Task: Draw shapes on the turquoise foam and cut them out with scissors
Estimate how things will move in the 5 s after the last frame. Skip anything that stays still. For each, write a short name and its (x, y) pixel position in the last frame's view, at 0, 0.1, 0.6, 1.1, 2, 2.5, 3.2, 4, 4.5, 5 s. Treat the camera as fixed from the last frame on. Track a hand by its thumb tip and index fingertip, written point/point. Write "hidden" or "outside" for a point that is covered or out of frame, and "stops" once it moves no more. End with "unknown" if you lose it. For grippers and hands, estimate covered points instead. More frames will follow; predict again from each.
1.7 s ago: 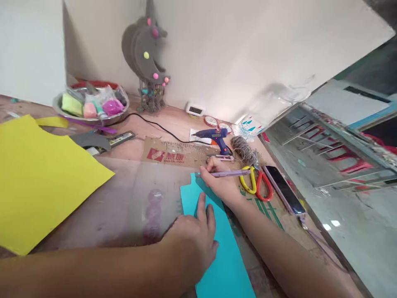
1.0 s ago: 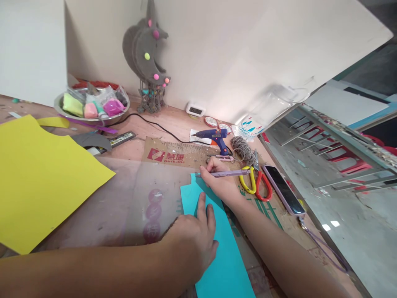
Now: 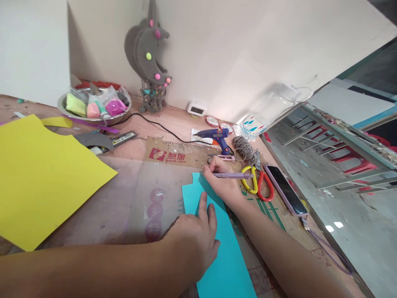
purple mechanical pencil: (228, 175) (228, 175) (228, 176) (230, 172) (256, 170) (239, 185) (234, 179) (251, 170) (250, 171) (232, 182)
turquoise foam sheet: (222, 244) (222, 244) (222, 243) (223, 243) (220, 243) (219, 242) (221, 237) (218, 230) (219, 232) (220, 234)
left hand: (216, 239)/(211, 204) (217, 240)/(211, 206) (217, 240)/(211, 207) (216, 240)/(212, 206) (212, 248)/(211, 214) (214, 244)/(209, 209) (213, 243)/(208, 211) (215, 241)/(209, 212) unknown
right hand: (204, 168)/(212, 172) (205, 168)/(213, 173) (204, 171)/(213, 175) (204, 166)/(214, 173) (229, 153)/(226, 162) (212, 170)/(214, 174) (206, 169)/(215, 176) (233, 154)/(227, 163) (232, 155)/(226, 165) (204, 174)/(215, 181)

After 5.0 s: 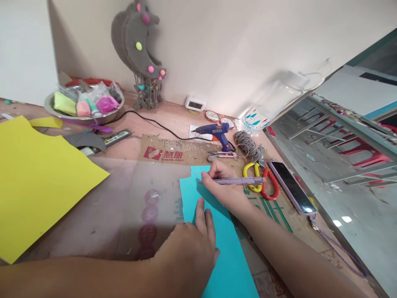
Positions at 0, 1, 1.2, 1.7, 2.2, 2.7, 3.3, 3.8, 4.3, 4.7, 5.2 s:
purple mechanical pencil: (233, 181) (230, 180) (227, 180) (230, 178) (230, 178) (226, 183) (230, 176) (248, 192) (250, 198) (254, 197) (254, 198)
turquoise foam sheet: (220, 236) (221, 242) (221, 242) (222, 242) (222, 243) (221, 243) (219, 236) (224, 254) stops
left hand: (214, 247)/(209, 214) (211, 243)/(209, 211) (211, 244)/(209, 211) (212, 245)/(208, 211) (210, 245)/(209, 212) (212, 245)/(209, 212) (214, 245)/(209, 211) (231, 230)/(217, 212) (227, 219)/(218, 216) (228, 217)/(223, 219) (228, 218)/(223, 220)
right hand: (202, 173)/(214, 180) (201, 172)/(211, 179) (199, 173)/(210, 179) (202, 175)/(213, 180) (202, 172)/(212, 178) (195, 174)/(204, 178) (201, 169)/(212, 178) (226, 188)/(235, 200) (298, 148)/(293, 180) (292, 154)/(298, 183) (289, 156)/(299, 184)

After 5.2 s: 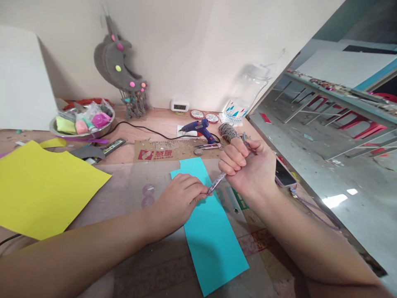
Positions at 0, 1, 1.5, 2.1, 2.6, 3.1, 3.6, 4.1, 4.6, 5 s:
purple mechanical pencil: (225, 174) (210, 161) (210, 162) (210, 163) (212, 163) (212, 163) (213, 163) (213, 162) (209, 165) (207, 167)
left hand: (208, 193)/(207, 197) (208, 221)/(201, 195) (208, 218)/(204, 196) (206, 219)/(204, 196) (207, 218)/(203, 196) (204, 219)/(204, 198) (207, 219)/(203, 195) stops
right hand: (242, 136)/(252, 156) (185, 163)/(192, 164) (186, 165)/(196, 167) (185, 163)/(195, 167) (189, 164)/(197, 167) (189, 163)/(197, 167) (191, 163)/(199, 166) (191, 163)/(199, 167) (187, 165)/(195, 169) (184, 166)/(193, 170)

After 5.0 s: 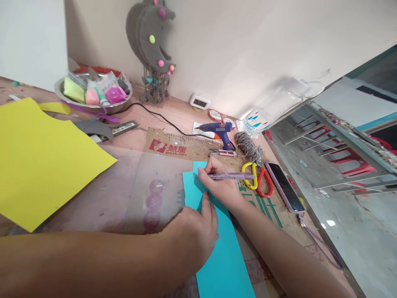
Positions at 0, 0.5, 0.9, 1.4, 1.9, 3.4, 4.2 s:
purple mechanical pencil: (226, 176) (227, 175) (234, 175) (230, 177) (230, 175) (233, 173) (242, 175)
right hand: (199, 169)/(209, 176) (200, 171)/(210, 177) (204, 169)/(214, 176) (201, 172)/(211, 178) (202, 174)/(212, 179) (205, 171)/(216, 177) (213, 166)/(221, 171)

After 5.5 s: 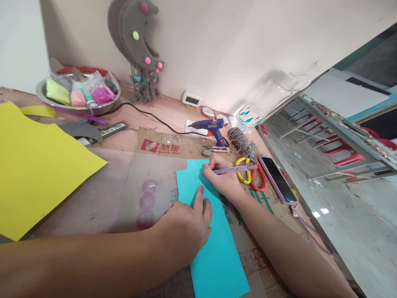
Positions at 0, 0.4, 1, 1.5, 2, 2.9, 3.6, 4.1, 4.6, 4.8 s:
purple mechanical pencil: (231, 169) (234, 168) (232, 168) (232, 166) (234, 167) (231, 173) (214, 194) (225, 198) (227, 197) (216, 193)
small gray eraser: (207, 152) (207, 152) (207, 152) (207, 152) (207, 152) (210, 154) (201, 172) (202, 180) (205, 178) (201, 172)
left hand: (208, 225)/(206, 200) (207, 225)/(206, 200) (208, 226)/(206, 200) (208, 226)/(205, 200) (209, 226)/(205, 200) (207, 225)/(207, 200) (203, 224)/(208, 204) (202, 224)/(207, 202) (200, 225)/(206, 213) (202, 223)/(207, 204)
right hand: (205, 165)/(214, 171) (207, 164)/(216, 169) (205, 164)/(215, 171) (206, 166)/(216, 171) (206, 162)/(216, 169) (212, 162)/(209, 158) (204, 172)/(199, 174) (203, 175)/(199, 177) (205, 175)/(202, 178) (205, 172)/(201, 175)

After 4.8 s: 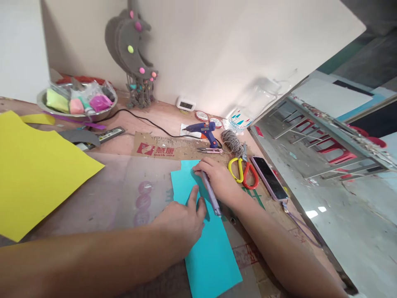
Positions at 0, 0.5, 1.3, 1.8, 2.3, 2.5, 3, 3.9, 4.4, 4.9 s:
purple mechanical pencil: (210, 192) (216, 196) (237, 169) (225, 170) (224, 169) (224, 169) (222, 168) (224, 166) (221, 167) (214, 164)
right hand: (200, 172)/(196, 176) (196, 175)/(193, 178) (218, 154)/(209, 163) (199, 164)/(207, 169) (198, 165)/(207, 170) (198, 164)/(206, 170) (196, 166)/(205, 170) (198, 162)/(207, 168) (209, 152)/(207, 151) (209, 147)/(205, 143)

